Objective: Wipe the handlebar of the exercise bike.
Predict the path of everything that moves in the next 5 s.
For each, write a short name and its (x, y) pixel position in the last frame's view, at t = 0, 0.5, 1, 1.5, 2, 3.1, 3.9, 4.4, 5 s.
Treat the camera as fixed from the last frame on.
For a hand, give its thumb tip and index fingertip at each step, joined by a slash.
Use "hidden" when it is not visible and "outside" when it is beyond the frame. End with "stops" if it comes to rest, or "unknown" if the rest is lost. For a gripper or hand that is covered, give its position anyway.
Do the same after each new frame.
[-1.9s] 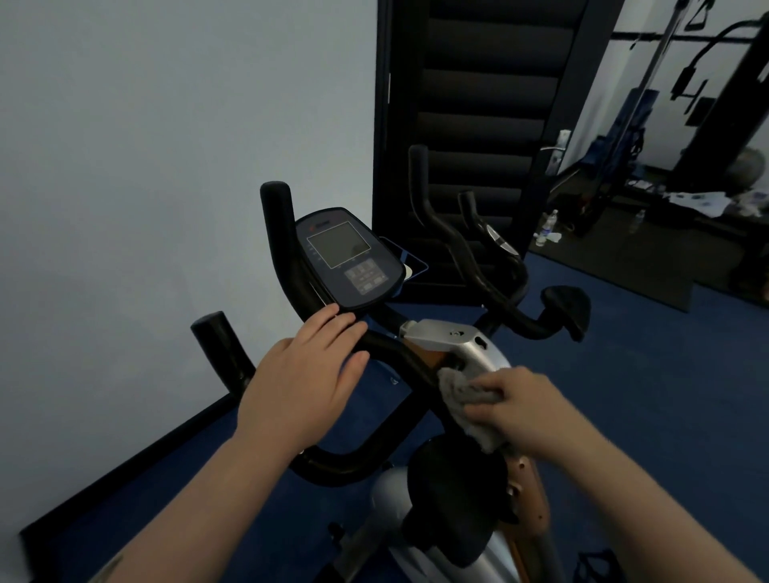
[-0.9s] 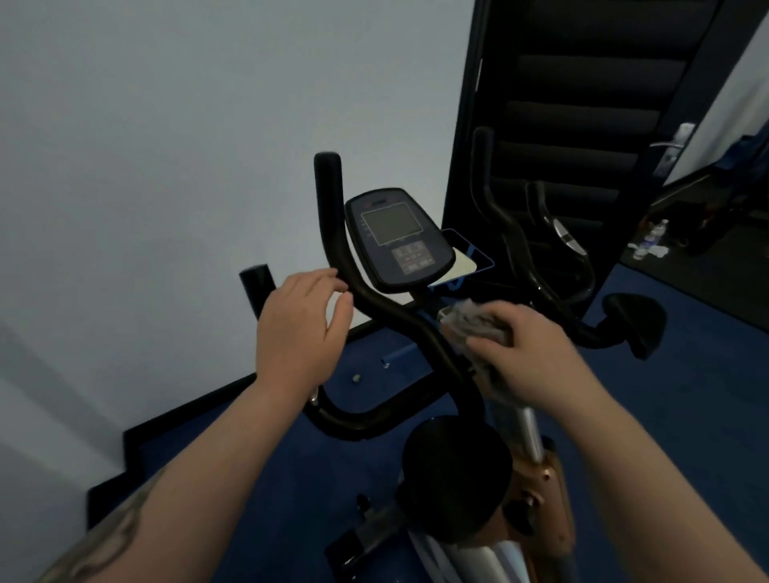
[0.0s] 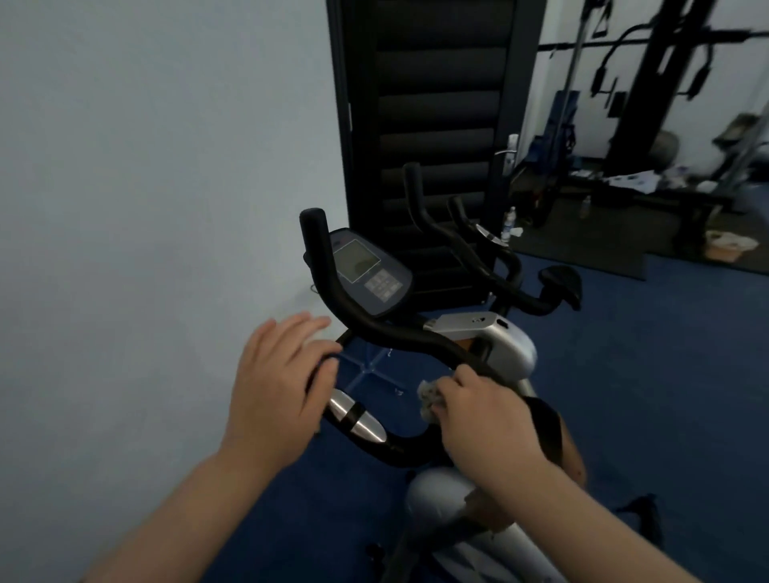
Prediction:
grey cleaning cloth: (430, 399) (358, 394) (300, 348) (306, 365) (347, 402) (488, 405) (491, 407) (524, 428) (535, 437)
left hand: (328, 355)/(336, 349) (298, 334)/(324, 327) (278, 333)/(314, 316) (283, 334)/(318, 317) (303, 335)/(327, 332) (499, 416)/(491, 387) (494, 430)/(482, 395) (503, 429)/(499, 395) (494, 422)/(494, 397)
right hand: (427, 398)/(431, 383) (351, 398)/(353, 378) (286, 352)/(285, 327) (291, 370)/(287, 345) (341, 428)/(333, 379) (487, 408)/(474, 407) (480, 410)/(471, 398) (523, 408)/(509, 403) (543, 416)/(535, 417)

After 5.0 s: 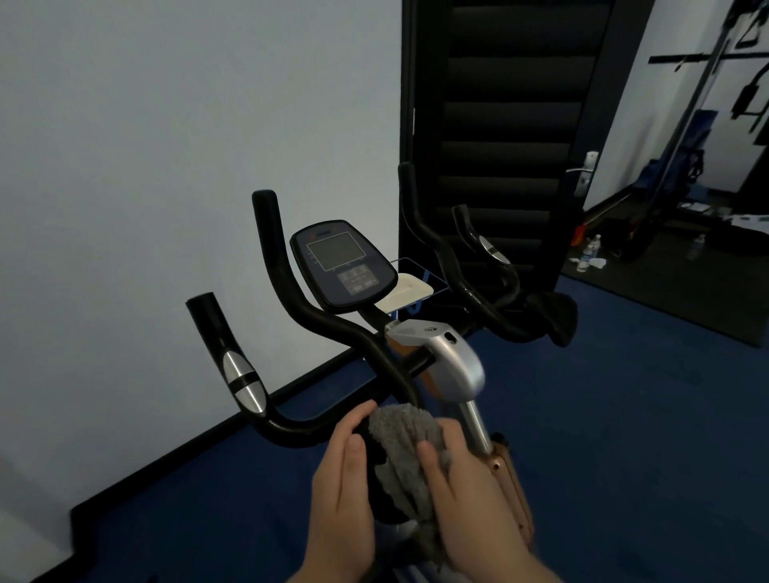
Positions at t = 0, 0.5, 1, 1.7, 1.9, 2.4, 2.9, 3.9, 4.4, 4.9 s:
grey cleaning cloth: (405, 454) (401, 461) (405, 467) (410, 449) (408, 442) (392, 451) (417, 461) (398, 475) (419, 479) (402, 479)
left hand: (357, 424)/(377, 402) (363, 435)/(380, 402) (369, 437)/(383, 399) (369, 445)/(384, 396) (366, 445)/(378, 396) (349, 438)/(351, 397) (366, 466)/(351, 424) (367, 472)/(358, 436) (368, 450)/(367, 415) (355, 454)/(364, 407)
right hand: (420, 435)/(418, 435) (405, 418)/(414, 428) (440, 440)/(417, 443) (457, 445)/(436, 443) (453, 433)/(427, 440) (380, 405)/(378, 413) (346, 422)/(361, 441) (373, 428)/(362, 425) (417, 436)/(396, 399) (425, 462)/(420, 461)

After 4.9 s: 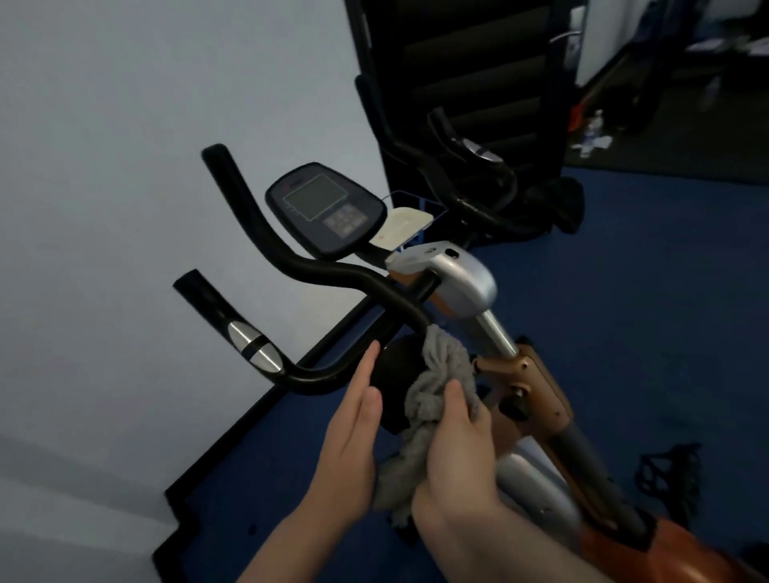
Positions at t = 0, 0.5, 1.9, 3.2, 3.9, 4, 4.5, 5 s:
grey cleaning cloth: (430, 397) (423, 388) (423, 386) (376, 233) (400, 209) (400, 211) (374, 275) (390, 223)
left hand: (376, 384)/(375, 340) (376, 392)/(381, 341) (374, 373)/(387, 340) (295, 197)/(309, 213) (370, 223)/(332, 204) (385, 228)/(386, 234) (345, 251)/(358, 244) (267, 292)/(258, 268)
right hand: (449, 376)/(445, 376) (437, 390)/(424, 400) (447, 323)/(435, 337) (380, 139)/(398, 159) (346, 141)/(330, 157) (341, 130)/(327, 137) (418, 261)/(376, 241) (351, 203)/(361, 195)

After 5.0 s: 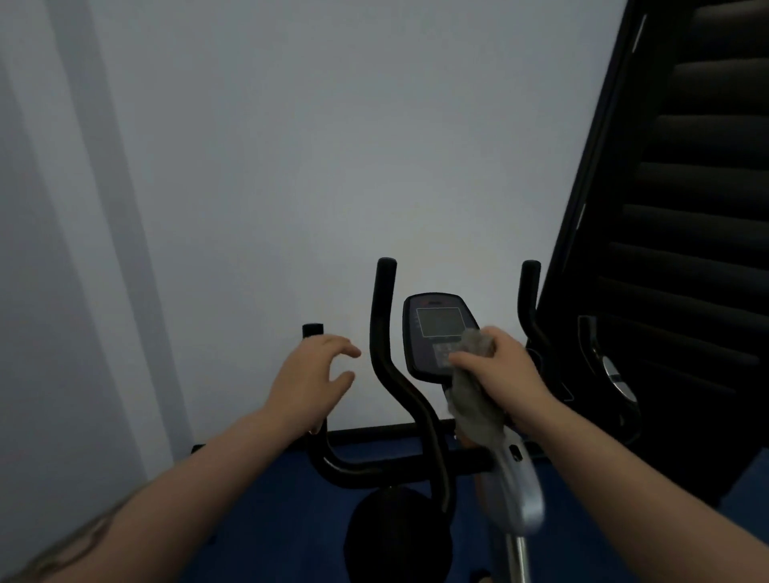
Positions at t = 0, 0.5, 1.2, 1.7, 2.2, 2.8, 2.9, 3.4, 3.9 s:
grey cleaning cloth: (473, 391) (393, 383) (390, 371) (388, 308) (393, 280) (362, 341) (371, 354) (378, 375) (402, 404)
left hand: (351, 372)/(358, 352) (330, 360)/(304, 324) (328, 363)/(306, 326) (326, 363)/(307, 326) (327, 363)/(309, 326) (328, 364)/(309, 325) (330, 364)/(307, 324) (341, 369)/(327, 326) (340, 371)/(352, 360)
right hand: (452, 355)/(465, 353) (386, 368)/(405, 371) (369, 365)/(390, 367) (383, 297)/(394, 283) (396, 286)/(391, 273) (365, 346)/(355, 335) (375, 356)/(361, 349) (381, 377)/(368, 367) (412, 408)/(393, 399)

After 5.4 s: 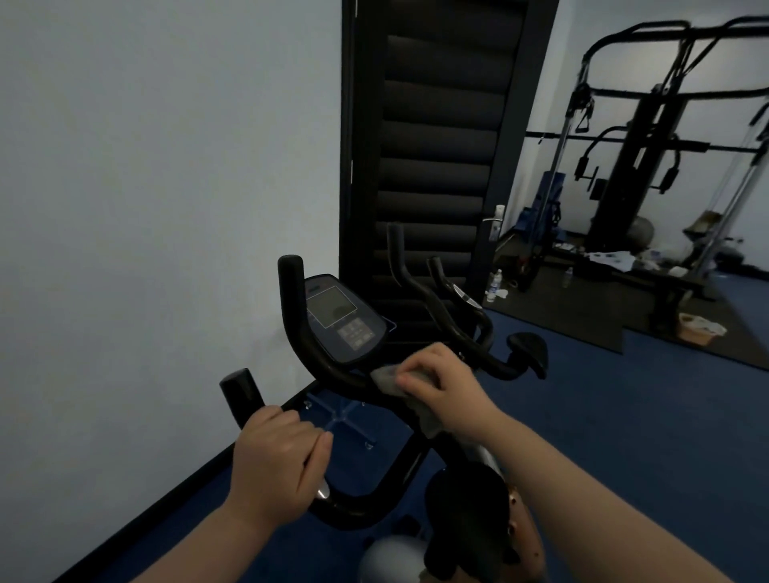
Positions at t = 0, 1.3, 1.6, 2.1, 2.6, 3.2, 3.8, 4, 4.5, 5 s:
grey cleaning cloth: (406, 392) (451, 431) (443, 435) (453, 425) (446, 419) (374, 460) (371, 459) (370, 459) (324, 488) (275, 393)
left hand: (322, 422)/(307, 462) (322, 421)/(307, 462) (322, 421)/(306, 462) (321, 422)/(305, 463) (320, 421)/(305, 461) (313, 422)/(310, 458) (311, 420)/(306, 456) (307, 419)/(307, 458) (251, 399)/(233, 361) (244, 409)/(232, 372)
right hand: (395, 382)/(395, 379) (444, 435)/(442, 427) (441, 455)/(444, 450) (433, 403)/(431, 408) (433, 385)/(434, 388) (381, 441)/(386, 439) (329, 471)/(334, 469) (367, 445)/(377, 447) (317, 508)/(312, 499) (266, 401)/(254, 393)

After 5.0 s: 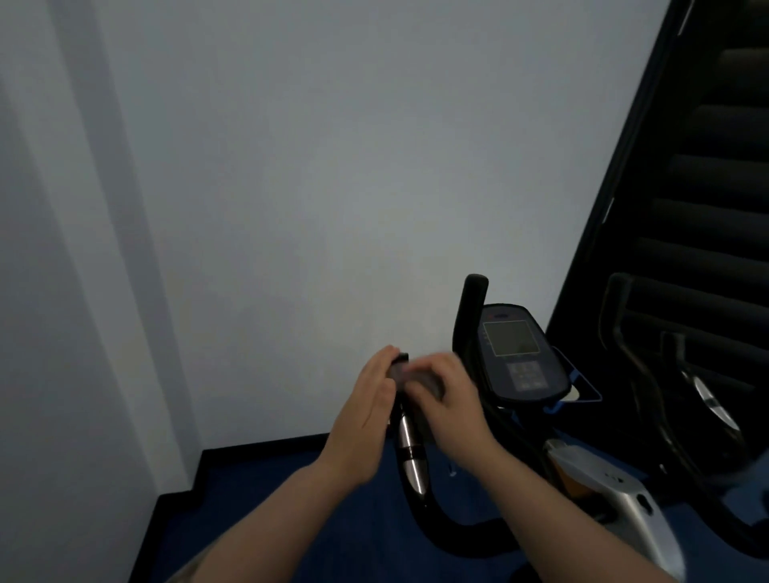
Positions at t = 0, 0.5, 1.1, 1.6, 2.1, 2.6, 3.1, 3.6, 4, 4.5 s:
grey cleaning cloth: (417, 382) (403, 366) (423, 467) (447, 527) (512, 475) (553, 483) (553, 441) (536, 421) (560, 480) (584, 530)
left hand: (389, 380)/(395, 350) (375, 368)/(401, 353) (409, 406)/(427, 387) (435, 429)/(436, 466) (435, 433)/(426, 467) stops
right hand: (409, 385)/(401, 373) (399, 377)/(397, 366) (401, 483)/(400, 465) (444, 549)/(436, 529) (507, 469)/(504, 456) (554, 479)/(540, 464) (555, 441)/(546, 427) (527, 432)/(524, 417) (545, 489)/(537, 470) (569, 540)/(564, 524)

